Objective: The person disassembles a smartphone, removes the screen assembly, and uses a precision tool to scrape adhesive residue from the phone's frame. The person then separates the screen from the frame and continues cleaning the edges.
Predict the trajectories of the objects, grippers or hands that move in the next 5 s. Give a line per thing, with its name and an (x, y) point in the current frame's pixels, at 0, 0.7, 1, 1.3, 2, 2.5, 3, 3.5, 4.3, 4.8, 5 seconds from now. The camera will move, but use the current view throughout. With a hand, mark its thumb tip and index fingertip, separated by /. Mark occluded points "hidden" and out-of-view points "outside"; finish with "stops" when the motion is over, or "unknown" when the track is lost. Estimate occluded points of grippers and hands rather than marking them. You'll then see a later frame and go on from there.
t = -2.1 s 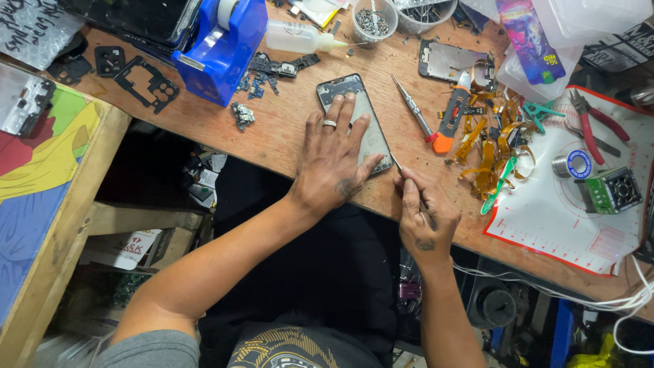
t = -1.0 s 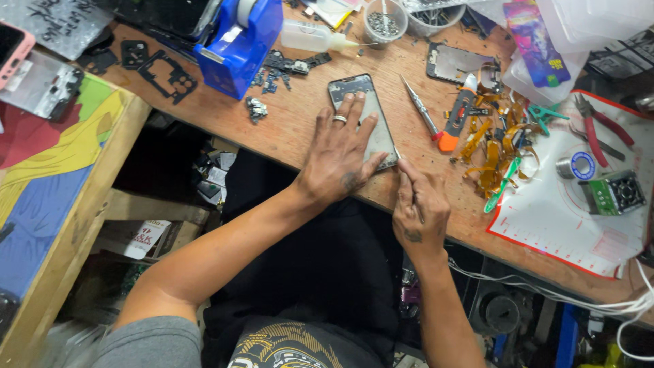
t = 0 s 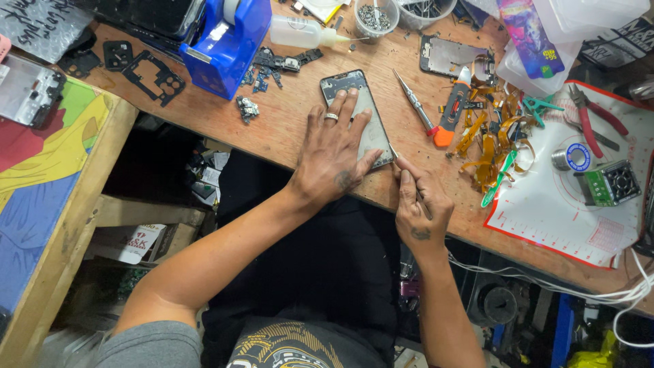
thin metal tweezers: (411, 182) (409, 175) (406, 178) (403, 169) (401, 172) (398, 163) (396, 153) (397, 151) (393, 154) (406, 142) (404, 162)
right hand: (407, 172)/(403, 159) (404, 165)/(400, 152) (400, 168)/(399, 153) (395, 163)/(393, 145) (394, 170)/(394, 152) (390, 158)/(389, 139) (387, 149)/(387, 129) (389, 146)/(387, 126) (393, 166)/(385, 129) (398, 145)/(396, 122) (398, 164)/(394, 141)

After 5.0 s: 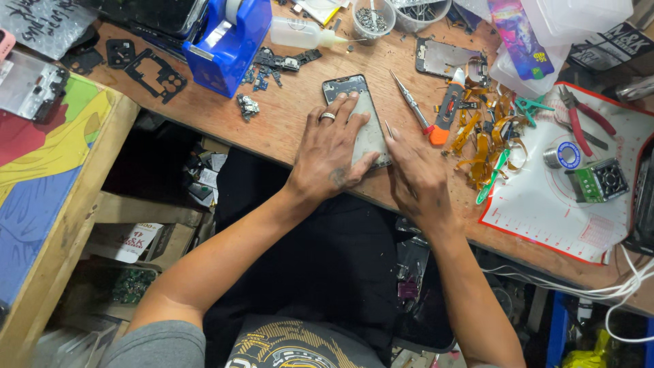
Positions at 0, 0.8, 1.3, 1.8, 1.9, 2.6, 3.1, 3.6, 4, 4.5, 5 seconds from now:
smartphone frame with grey metal plate: (357, 124) (357, 124) (357, 124) (357, 124) (357, 124) (357, 124) (357, 124) (354, 127) (355, 128) (362, 137) (358, 140)
thin metal tweezers: (400, 158) (396, 153) (398, 168) (400, 178) (402, 179) (401, 175) (395, 165) (391, 154) (395, 164) (408, 171) (398, 172)
left hand: (375, 156)/(364, 114) (377, 158)/(361, 95) (377, 159)/(362, 97) (377, 160)/(361, 99) (378, 160)/(362, 99) (378, 162)/(360, 109) (376, 160)/(360, 107) (377, 163)/(360, 109) (376, 164)/(361, 110) (380, 162)/(370, 110) (376, 160)/(365, 112)
right hand: (394, 161)/(390, 138) (392, 163)/(384, 135) (391, 169)/(388, 146) (394, 169)/(392, 156) (397, 167)/(395, 155) (394, 166)/(393, 152) (388, 158)/(385, 140) (387, 152)/(381, 131) (387, 158)/(386, 138) (401, 162)/(399, 148) (389, 163)/(388, 148)

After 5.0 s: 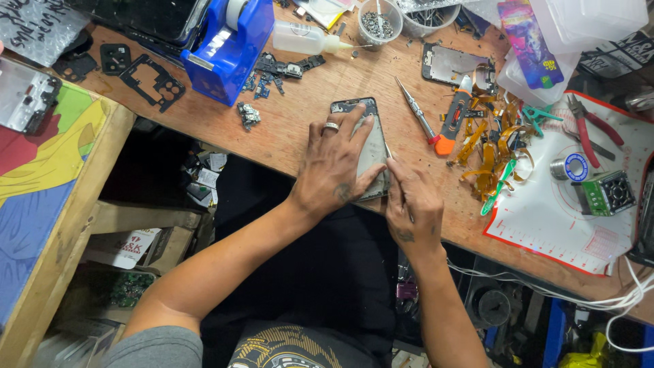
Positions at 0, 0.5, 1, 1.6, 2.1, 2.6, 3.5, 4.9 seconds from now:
thin metal tweezers: (401, 183) (393, 163) (397, 178) stops
right hand: (392, 173)/(391, 158) (389, 168)/(380, 140) (391, 184)/(388, 159) (389, 177)/(386, 153) (389, 176)/(386, 156) (392, 180)/(386, 156) (388, 179)/(386, 160) (388, 179)/(384, 154)

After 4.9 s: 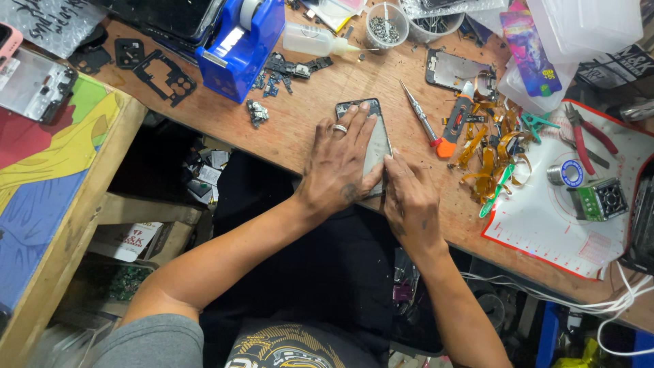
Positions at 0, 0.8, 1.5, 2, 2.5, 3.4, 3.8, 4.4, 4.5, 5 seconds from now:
right hand: (394, 179)/(390, 154) (396, 187)/(393, 165) (392, 172)/(392, 151) (392, 168)/(389, 146) (395, 182)/(393, 161) (400, 162)/(400, 144) (397, 167)/(395, 148) (397, 175)/(395, 156) (396, 170)/(394, 150) (398, 162)/(395, 142)

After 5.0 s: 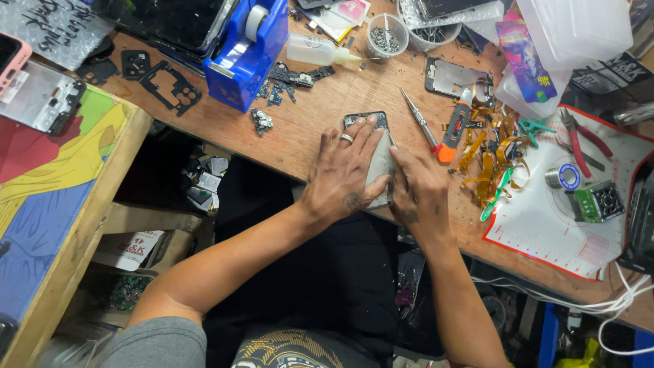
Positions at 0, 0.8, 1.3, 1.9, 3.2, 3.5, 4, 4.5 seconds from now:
thin metal tweezers: (404, 171) (408, 157) (404, 168) (402, 164) (402, 171) (401, 165) (427, 163) (433, 175)
left hand: (384, 181)/(377, 131) (387, 182)/(379, 130) (389, 181)/(373, 117) stops
right hand: (399, 166)/(396, 147) (398, 152)/(397, 137) (396, 164)/(397, 149) (396, 161)/(395, 146) (393, 171)/(391, 151) (393, 166)/(391, 146) (416, 161)/(421, 148) (453, 183)/(455, 147)

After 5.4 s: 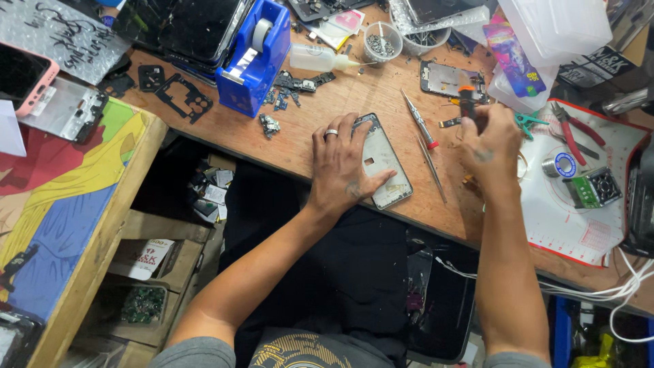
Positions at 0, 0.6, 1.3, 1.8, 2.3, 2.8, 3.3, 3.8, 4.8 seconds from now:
smartphone frame with grey metal plate: (376, 162) (375, 166) (363, 158) (365, 156) (363, 147) (362, 148) (362, 149) (362, 153) (360, 155)
orange and black utility knife: (467, 104) (429, 153) (436, 163) (438, 168) (435, 196) (409, 199) (406, 204) (398, 209) (402, 177)
left hand: (392, 175)/(366, 121) (389, 175)/(365, 124) (380, 187)/(364, 147) (361, 203)/(339, 185) (351, 185)/(342, 161) (364, 177)/(346, 140) (361, 179)/(353, 131) (360, 185)/(349, 137) (360, 187)/(350, 138)
right hand: (464, 116)/(477, 108) (424, 153)/(434, 144) (419, 174)/(438, 158) (424, 171)/(434, 154) (417, 189)/(423, 173) (382, 188)/(391, 175) (375, 191)/(389, 181) (374, 192)/(387, 185) (376, 162)/(390, 156)

